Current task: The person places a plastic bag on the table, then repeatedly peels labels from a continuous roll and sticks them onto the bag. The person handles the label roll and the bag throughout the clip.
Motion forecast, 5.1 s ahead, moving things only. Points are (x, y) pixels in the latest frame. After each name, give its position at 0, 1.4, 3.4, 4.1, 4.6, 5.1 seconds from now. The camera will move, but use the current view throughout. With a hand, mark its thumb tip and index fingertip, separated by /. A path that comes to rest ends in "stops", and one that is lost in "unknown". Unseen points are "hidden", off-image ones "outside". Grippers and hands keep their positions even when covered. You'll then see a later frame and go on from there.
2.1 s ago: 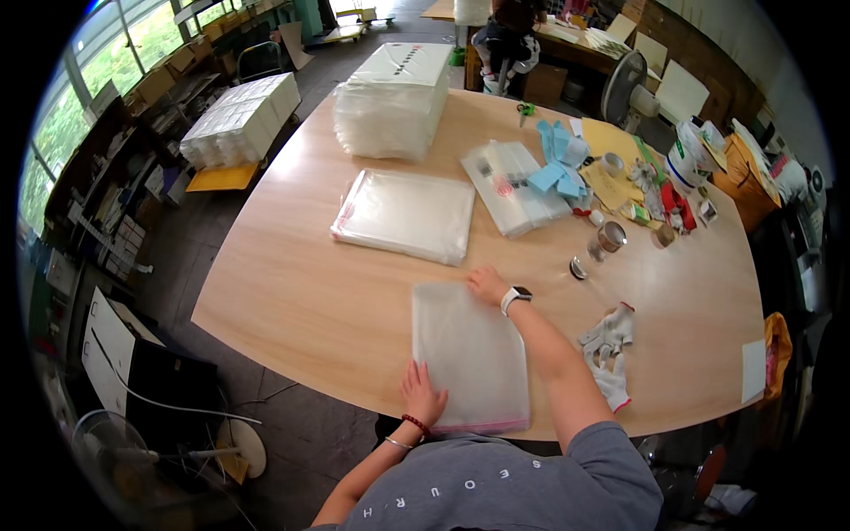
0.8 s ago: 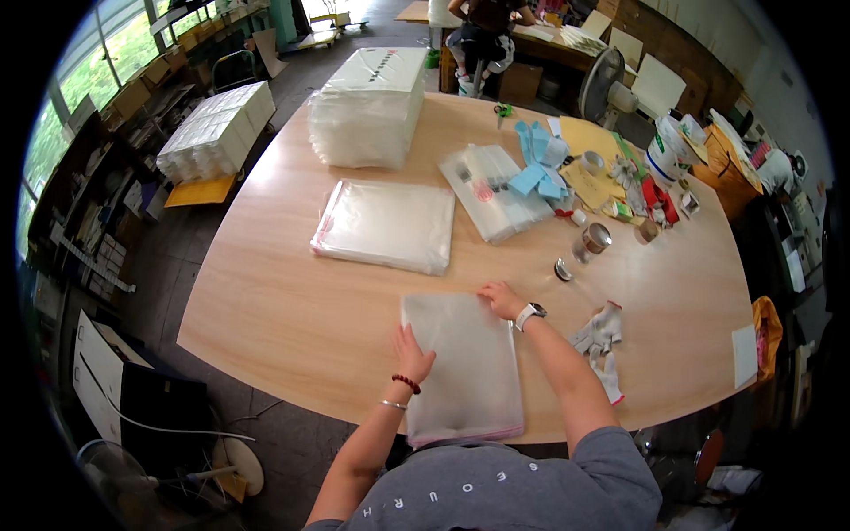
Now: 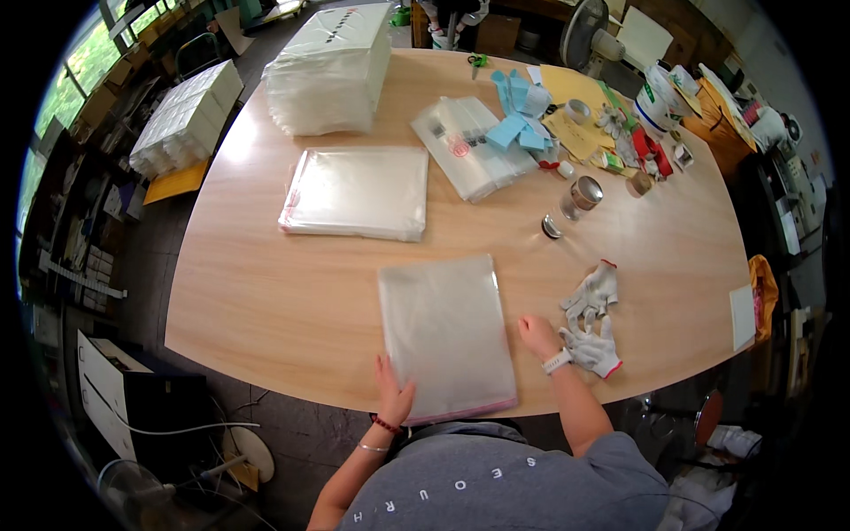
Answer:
stack of clear plastic bags with pink edge: (446, 340) (445, 358) stops
long strip of white labels on blue backing: (530, 104) (530, 104) (536, 111) (536, 101) (536, 111) (499, 106)
left hand: (412, 382)/(387, 355) (370, 435)/(365, 414) (356, 389)/(355, 387) (362, 422)/(357, 414) (353, 379)/(351, 378) (388, 318)/(391, 312)
right hand: (519, 320)/(521, 327) (483, 416)/(485, 405) (534, 132)/(549, 131) (556, 77)/(556, 81) (548, 135)/(557, 134) (514, 139)/(514, 128)

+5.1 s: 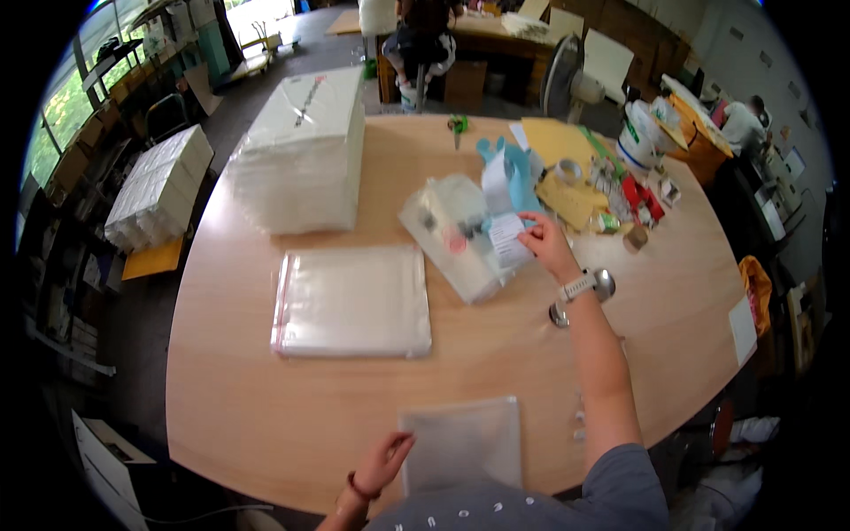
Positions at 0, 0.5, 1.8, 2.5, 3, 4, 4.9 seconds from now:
long strip of white labels on blue backing: (502, 206) (466, 325) (453, 319) (455, 319) (457, 320) (450, 327) (446, 315)
left hand: (410, 445)/(410, 436) (450, 426)/(453, 424) (431, 436)/(434, 436) (432, 437)/(436, 438) (434, 439)/(439, 435) (448, 434)/(455, 435) (441, 433)/(448, 435)
right hand: (520, 238)/(517, 224) (481, 442)/(478, 427) (506, 413)/(505, 410) (511, 405)/(516, 400) (513, 421)/(517, 419) (480, 454)/(476, 448) (506, 407)/(513, 398)

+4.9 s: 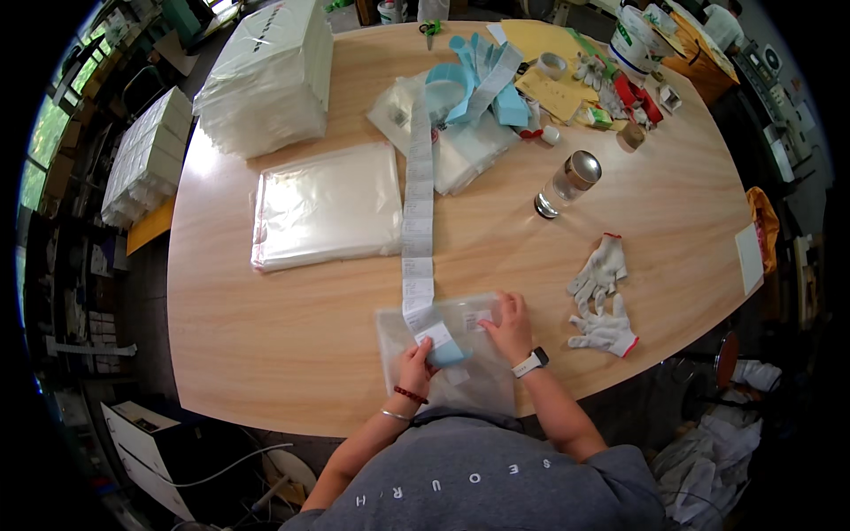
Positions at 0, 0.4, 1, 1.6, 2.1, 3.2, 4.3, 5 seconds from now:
small white label: hidden hidden hidden (453, 357) (482, 324) hidden hidden hidden
right hand: (494, 309)/(500, 298) (499, 308)/(502, 304) (464, 346)/(471, 341) (464, 367)/(463, 361) (497, 315)/(497, 314) (473, 371)/(471, 366) (492, 340)/(490, 335) (493, 305)/(499, 299)

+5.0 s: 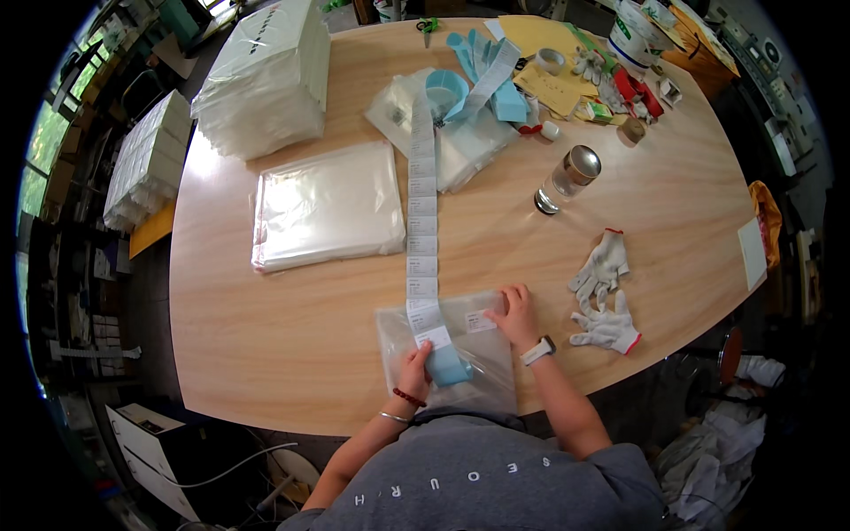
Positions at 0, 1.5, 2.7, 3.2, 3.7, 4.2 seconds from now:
long strip of white labels on blue backing: (422, 212) (435, 217) (424, 222) (423, 216) (442, 229) (428, 226)
right hand: (493, 302)/(500, 296) (461, 355)/(463, 346) (489, 314)/(491, 310) (494, 306)/(498, 300) (453, 376)/(451, 379) (459, 357)/(458, 346)

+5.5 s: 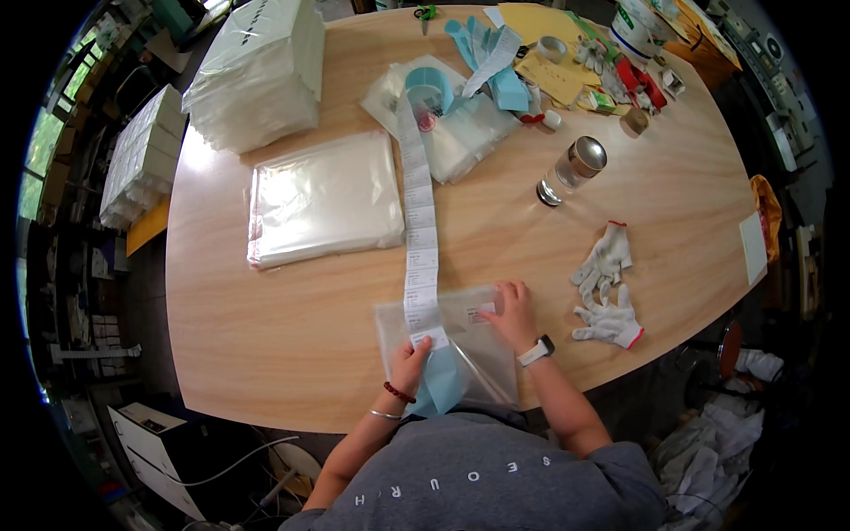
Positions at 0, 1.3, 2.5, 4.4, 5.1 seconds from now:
right hand: (491, 300)/(499, 293) (449, 347)/(446, 332) (458, 353)/(455, 344) (461, 356)/(460, 349) (464, 367)/(454, 360)

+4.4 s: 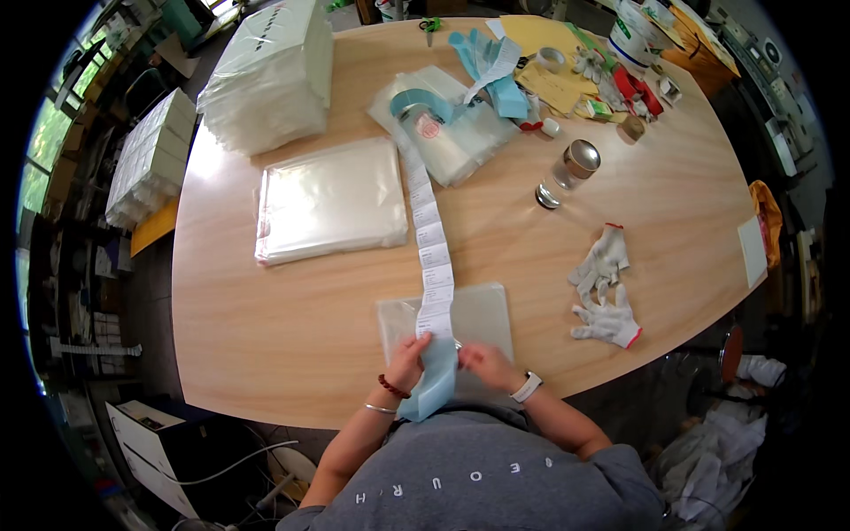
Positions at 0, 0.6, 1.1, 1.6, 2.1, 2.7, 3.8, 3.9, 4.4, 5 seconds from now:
small white label: hidden (445, 357) (482, 317) (480, 315) hidden hidden hidden hidden hidden hidden
small white label: hidden hidden hidden hidden hidden (446, 345) (479, 313) (480, 315) hidden hidden
right hand: (461, 353)/(460, 347) (464, 362)/(454, 355) (494, 310)/(493, 306) (495, 297)/(501, 289) (478, 339)/(478, 335) (458, 346)/(455, 335) (487, 304)/(496, 290) (491, 298)/(499, 288) (478, 339)/(477, 335) (460, 352)/(455, 342)

